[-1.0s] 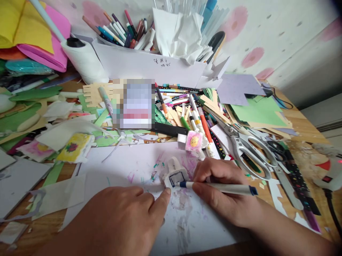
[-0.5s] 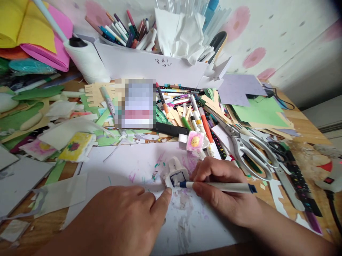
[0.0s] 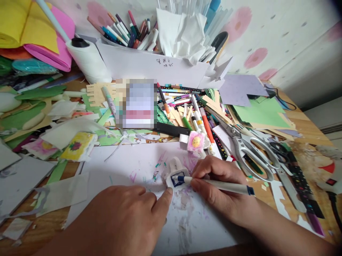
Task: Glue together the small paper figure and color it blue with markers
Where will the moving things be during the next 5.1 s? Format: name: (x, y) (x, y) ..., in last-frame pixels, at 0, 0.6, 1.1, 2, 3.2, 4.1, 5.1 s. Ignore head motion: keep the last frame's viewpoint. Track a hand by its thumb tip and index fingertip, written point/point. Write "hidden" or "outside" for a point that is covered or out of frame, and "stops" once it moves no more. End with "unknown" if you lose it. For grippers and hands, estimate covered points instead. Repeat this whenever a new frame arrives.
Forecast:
white marker with blue ends: (216, 185) (216, 185) (216, 183) (218, 182) (221, 180) (223, 181) (225, 179)
left hand: (143, 214)/(165, 201) (143, 213)/(165, 200) (144, 213)/(166, 200) (142, 215)/(166, 200) (150, 217)/(166, 204) (146, 213)/(165, 200) unknown
right hand: (193, 183)/(202, 191) (194, 181)/(203, 191) (194, 180)/(203, 190) (196, 179)/(205, 190) (198, 177)/(207, 187) (199, 175)/(209, 187) (202, 175)/(211, 186)

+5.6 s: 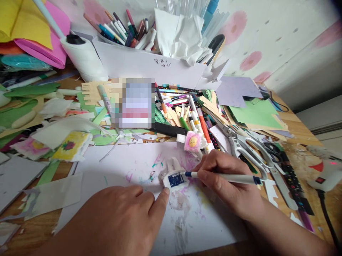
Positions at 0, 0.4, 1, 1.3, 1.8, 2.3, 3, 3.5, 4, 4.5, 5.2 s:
white marker with blue ends: (221, 177) (222, 178) (223, 183) (221, 183) (214, 189) (212, 187) (214, 185) (215, 186) (219, 182) stops
right hand: (198, 173)/(207, 184) (199, 174)/(210, 187) (200, 177)/(209, 189) (196, 179)/(204, 190) (193, 185)/(200, 197) (191, 181)/(197, 193) (194, 177)/(200, 187) (195, 179)/(201, 190) (196, 178)/(201, 189) (198, 175)/(204, 188) (197, 178)/(204, 191)

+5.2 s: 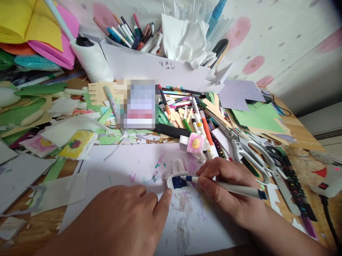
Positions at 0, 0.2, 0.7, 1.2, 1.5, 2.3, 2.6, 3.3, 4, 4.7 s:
white marker with blue ends: (223, 186) (219, 189) (221, 185) (222, 194) (222, 194) (231, 185) (230, 188) (232, 165) (227, 181) (228, 182)
left hand: (147, 217)/(165, 201) (148, 216)/(167, 200) (148, 218)/(165, 201) (147, 216)/(166, 199) (146, 216)/(166, 200) (144, 219)/(165, 201) (146, 217)/(165, 204) (151, 206)/(165, 205) (149, 213)/(182, 197) (148, 213)/(183, 196)
right hand: (200, 179)/(207, 192) (198, 180)/(204, 192) (199, 179)/(205, 190) (201, 184)/(209, 198) (201, 185)/(210, 200) (207, 179)/(217, 194) (206, 180)/(216, 194) (214, 165)/(210, 158) (197, 176)/(206, 183) (198, 179)/(208, 188)

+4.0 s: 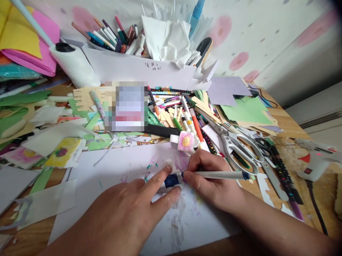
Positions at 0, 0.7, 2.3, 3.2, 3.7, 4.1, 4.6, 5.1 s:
white marker with blue ends: (214, 175) (214, 176) (213, 173) (217, 171) (214, 176) (213, 172) (213, 172) (211, 169)
left hand: (143, 214)/(176, 196) (141, 215)/(177, 194) (134, 217)/(167, 197) (133, 216)/(166, 195) (149, 220)/(169, 199) (151, 223)/(168, 198) (149, 218)/(168, 196) (146, 220)/(167, 197)
right hand: (186, 173)/(195, 179) (187, 176)/(197, 183) (184, 171)/(192, 177) (185, 169)/(194, 175) (184, 173)/(189, 175) (197, 167)/(193, 168) (196, 165)/(201, 174) (191, 164)/(197, 168)

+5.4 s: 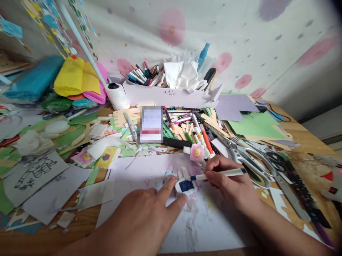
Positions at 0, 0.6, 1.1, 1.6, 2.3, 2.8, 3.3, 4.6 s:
white marker with blue ends: (216, 175) (215, 175) (219, 175) (215, 178) (212, 187) (212, 188) (218, 184) (218, 180)
right hand: (204, 171)/(208, 175) (205, 171)/(210, 179) (207, 170)/(213, 180) (205, 173)/(211, 183) (200, 182)/(204, 191) (201, 184)/(206, 193) (206, 180)/(212, 190) (204, 177)/(210, 186)

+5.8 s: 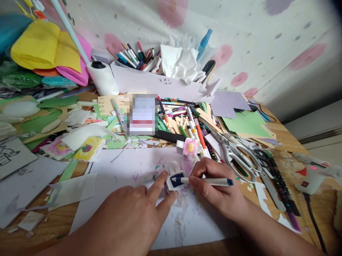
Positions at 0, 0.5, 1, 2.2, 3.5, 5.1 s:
white marker with blue ends: (203, 181) (207, 180) (205, 178) (212, 175) (207, 181) (213, 178)
right hand: (193, 179)/(198, 189) (195, 176)/(200, 185) (193, 174)/(199, 183) (200, 169)/(204, 178) (195, 177)/(200, 186) (201, 171)/(206, 182)

